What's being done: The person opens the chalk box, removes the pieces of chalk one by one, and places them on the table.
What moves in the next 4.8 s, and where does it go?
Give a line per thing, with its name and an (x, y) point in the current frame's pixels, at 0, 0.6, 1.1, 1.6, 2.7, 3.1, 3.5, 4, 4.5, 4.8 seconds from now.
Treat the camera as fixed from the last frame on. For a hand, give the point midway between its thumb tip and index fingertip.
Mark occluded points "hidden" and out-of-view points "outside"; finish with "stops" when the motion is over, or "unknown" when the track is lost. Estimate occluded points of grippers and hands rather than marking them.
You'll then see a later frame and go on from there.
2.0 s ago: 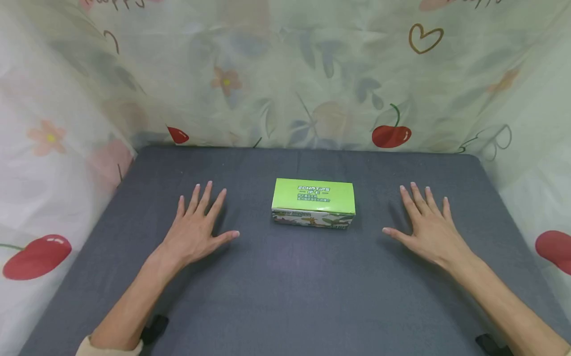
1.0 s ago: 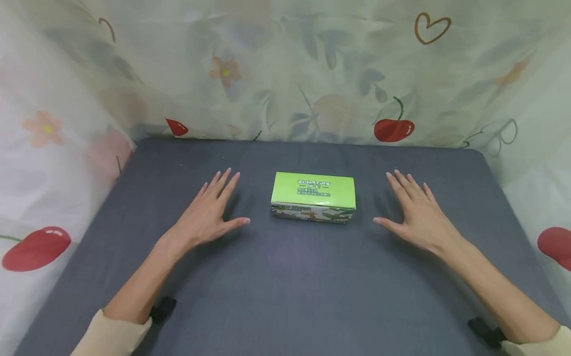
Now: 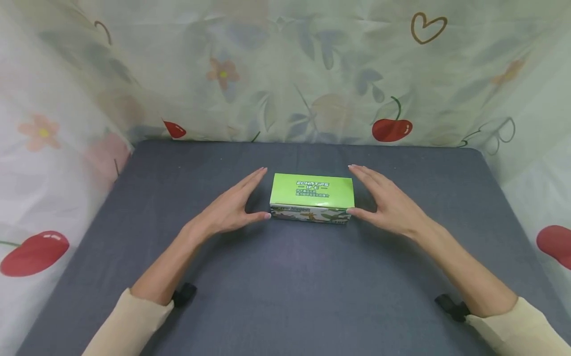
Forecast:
left hand: (270, 191) (281, 189) stops
right hand: (346, 190) (334, 189) (329, 191) (327, 193) (329, 194) (330, 194) (330, 192) (332, 195) (337, 188) (347, 179)

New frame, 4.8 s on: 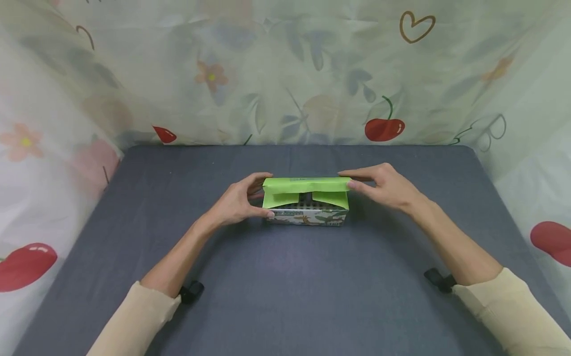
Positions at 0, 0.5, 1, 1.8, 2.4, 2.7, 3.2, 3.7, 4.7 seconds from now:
left hand: (274, 194) (272, 195) (274, 191) (276, 191) (277, 189) (272, 183) (265, 176) (258, 179) (261, 192)
right hand: (340, 180) (349, 172) (341, 173) (336, 185) (336, 191) (342, 189) (352, 180) (361, 177) (364, 193)

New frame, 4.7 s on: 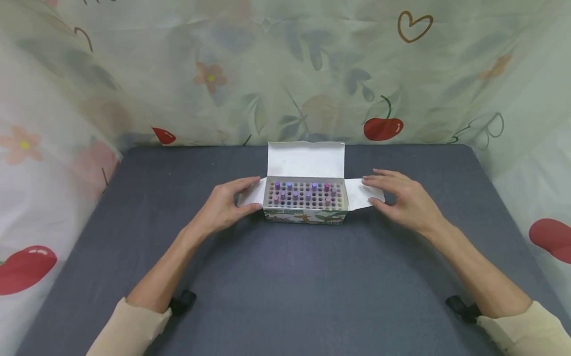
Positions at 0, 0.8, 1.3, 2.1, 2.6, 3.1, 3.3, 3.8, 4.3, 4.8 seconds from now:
left hand: (262, 192) (269, 191) (271, 191) (280, 189) stops
right hand: (364, 191) (347, 197) (352, 191) (334, 190) (332, 192) (331, 192) (331, 191) (332, 187) (332, 185) (333, 177)

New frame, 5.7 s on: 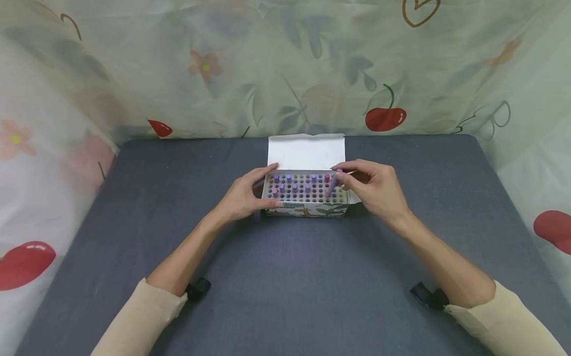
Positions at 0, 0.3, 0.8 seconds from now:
light purple chalk stick: (334, 182) (328, 193) (313, 214)
right hand: (334, 175) (327, 184) (315, 200)

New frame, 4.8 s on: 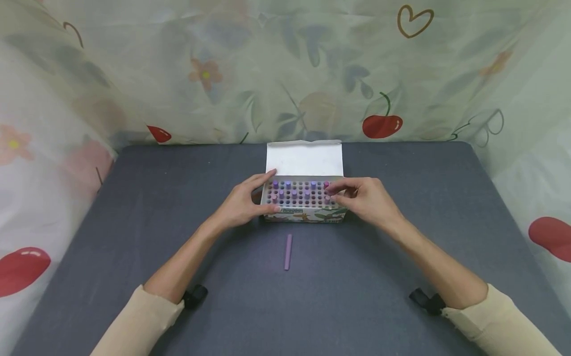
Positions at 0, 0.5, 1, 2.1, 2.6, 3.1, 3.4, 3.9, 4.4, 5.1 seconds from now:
pink chalk stick: (327, 197) (327, 198) (328, 198) (330, 193) (331, 191) (330, 190) (331, 189) (326, 195) (316, 215) (302, 239)
right hand: (329, 195) (325, 200) (324, 202) (326, 193) (328, 191) (329, 186) (331, 181) (327, 186) (316, 199) (303, 222)

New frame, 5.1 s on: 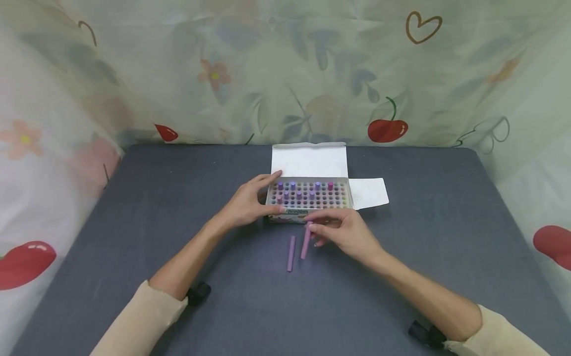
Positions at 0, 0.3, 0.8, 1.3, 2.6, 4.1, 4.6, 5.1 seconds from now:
pink chalk stick: (306, 240) (303, 248) (301, 251) (300, 255) stops
right hand: (307, 223) (302, 229) (302, 232) (302, 235) (304, 227) (334, 178) (329, 184) (328, 188)

